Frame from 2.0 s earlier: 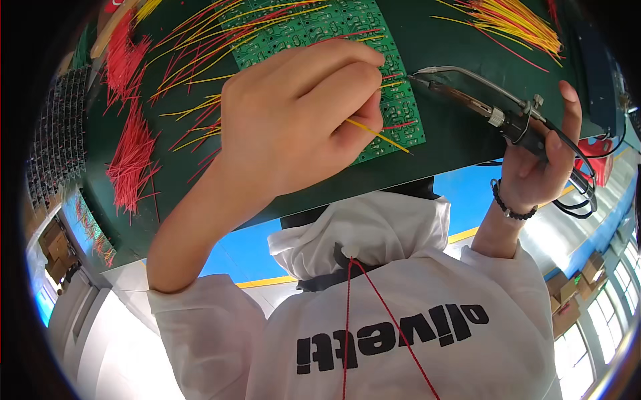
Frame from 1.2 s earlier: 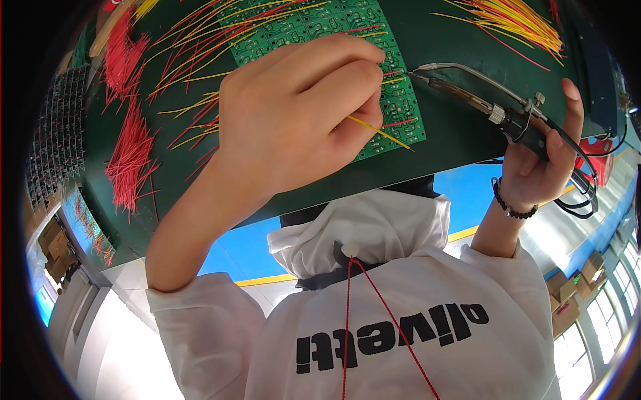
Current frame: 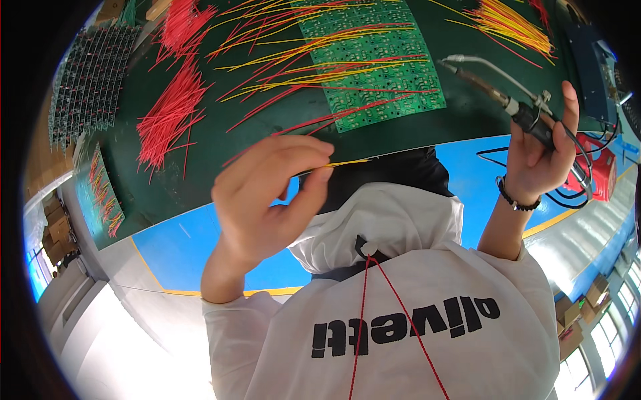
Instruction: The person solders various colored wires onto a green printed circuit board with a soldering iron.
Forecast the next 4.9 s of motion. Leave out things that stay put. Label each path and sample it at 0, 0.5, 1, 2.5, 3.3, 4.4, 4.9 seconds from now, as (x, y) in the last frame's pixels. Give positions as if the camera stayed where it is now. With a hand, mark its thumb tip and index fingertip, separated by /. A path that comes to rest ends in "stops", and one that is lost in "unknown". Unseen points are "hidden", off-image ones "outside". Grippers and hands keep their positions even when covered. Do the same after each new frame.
soldering iron with solder feed tube: (522, 114) (480, 143) (473, 145) (470, 128) (475, 130) (473, 128) (469, 128)
bunch of yellow wires: hidden hidden hidden hidden outside hidden (231, 5)
yellow wire: (335, 164) (321, 146) hidden hidden hidden hidden hidden
left hand: (317, 167)/(314, 165) (324, 148)/(318, 142) (283, 174)/(263, 168) outside outside unknown
right hand: (561, 127)/(554, 74) (528, 137)/(517, 84) (519, 128)/(515, 84) (508, 125)/(510, 85) (504, 125)/(509, 86) stops

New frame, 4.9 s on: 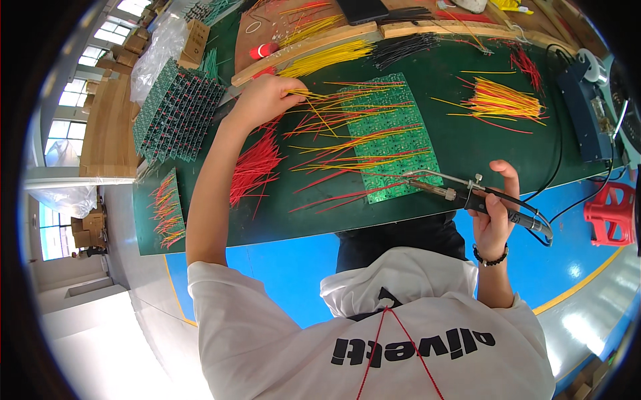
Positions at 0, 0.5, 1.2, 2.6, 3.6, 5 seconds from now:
soldering iron with solder feed tube: (464, 198) (466, 199) (471, 196) (477, 218) (513, 180) (466, 218)
bunch of yellow wires: (301, 94) (281, 26) (289, 51) (361, 246) (365, 223) (372, 216)
left hand: (303, 98)/(305, 91) (296, 36)/(299, 31) (287, 33)/(293, 38) (368, 222)/(364, 214) (367, 201)/(365, 191) (367, 197)/(365, 194)
right hand: (487, 195)/(494, 160) (491, 193)/(498, 159) (496, 192)/(501, 156) (509, 207)/(508, 169) (529, 189)/(536, 155) (491, 225)/(505, 175)

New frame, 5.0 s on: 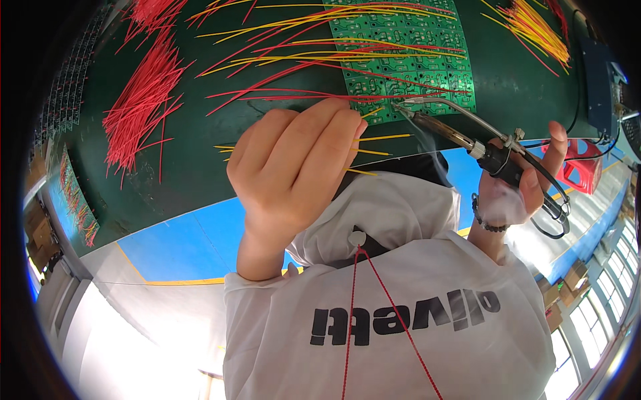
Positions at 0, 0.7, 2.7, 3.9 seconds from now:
right hand: (530, 182)/(545, 120) (528, 164)/(538, 110) stops

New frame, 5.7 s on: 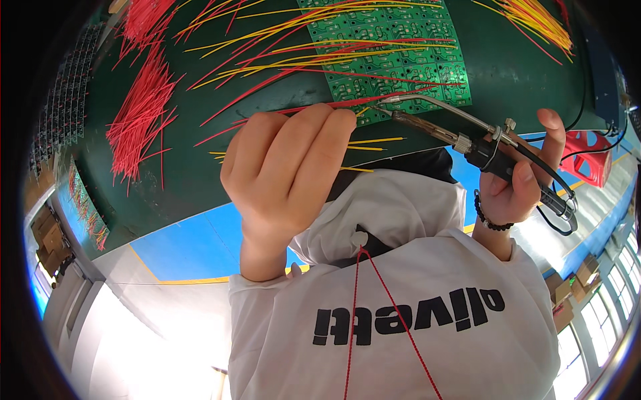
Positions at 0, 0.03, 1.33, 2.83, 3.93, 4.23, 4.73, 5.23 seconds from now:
soldering iron with solder feed tube: (477, 152) (477, 152) (481, 152) (512, 143) (557, 109) (559, 103) (553, 104) (505, 148)
bunch of yellow wires: (355, 147) (355, 147) (353, 147) (132, 316) (368, 129) (365, 135) (381, 139) (377, 130)
yellow wire: (361, 113) (361, 113) (359, 113) (292, 133) hidden hidden hidden hidden
left hand: (334, 118)/(338, 114) (334, 119)/(338, 113) (330, 120)/(336, 115) (108, 327)/(125, 315) (339, 105)/(340, 107) (336, 119)/(340, 112) (341, 118)/(349, 112) (337, 116)/(348, 106)
right hand: (525, 154)/(534, 105) (525, 154)/(534, 104) (532, 161)/(538, 99) (557, 162)/(556, 103) (581, 133)/(589, 102) (576, 126)/(584, 94) (586, 130)/(582, 95) (556, 160)/(558, 100)

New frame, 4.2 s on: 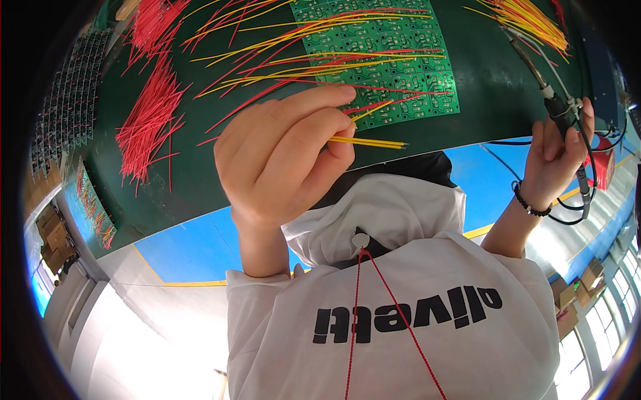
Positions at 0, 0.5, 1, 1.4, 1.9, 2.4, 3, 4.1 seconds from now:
soldering iron with solder feed tube: (555, 105) (549, 106) (500, 151) (491, 150) stops
bunch of yellow wires: (359, 141) (374, 144) (371, 136) stops
right hand: (571, 127)/(579, 95) (581, 130)/(577, 96) (550, 161)/(553, 101) (540, 148)/(546, 97) stops

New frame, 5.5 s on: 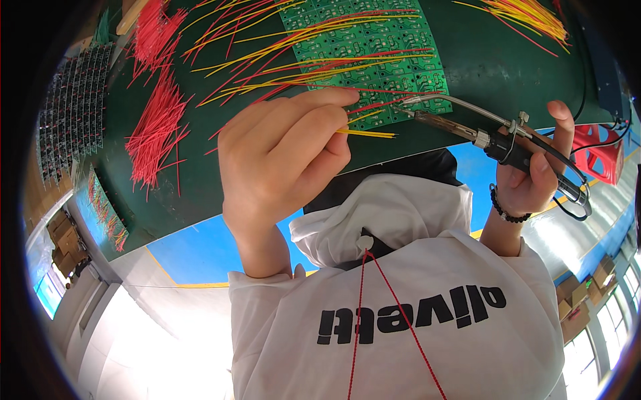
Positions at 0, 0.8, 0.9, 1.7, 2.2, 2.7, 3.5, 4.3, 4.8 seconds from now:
soldering iron with solder feed tube: (495, 145) (500, 106) (496, 93) (464, 73) (507, 73) (532, 78) (543, 84) (511, 145) (504, 145)
bunch of yellow wires: (361, 133) (349, 143) (349, 146) (343, 154) (238, 128) (125, 234) (349, 125) (351, 159) (357, 157)
yellow wire: (361, 118) (356, 120) (356, 119) (359, 116) (309, 133) (309, 133) hidden hidden hidden
left hand: (326, 123)/(332, 120) (323, 127)/(325, 121) (323, 128)/(325, 123) (323, 118)/(328, 115) (260, 100)/(286, 73) (126, 231)/(129, 212) (338, 100)/(345, 93) (352, 101)/(364, 99) (361, 101)/(362, 105)
right hand: (541, 154)/(542, 95) (547, 125)/(545, 75) (549, 124)/(544, 69) (520, 110)/(538, 59) (558, 114)/(561, 68) (566, 104)/(579, 81) (569, 109)/(577, 79) (550, 156)/(556, 98) (542, 151)/(545, 97)

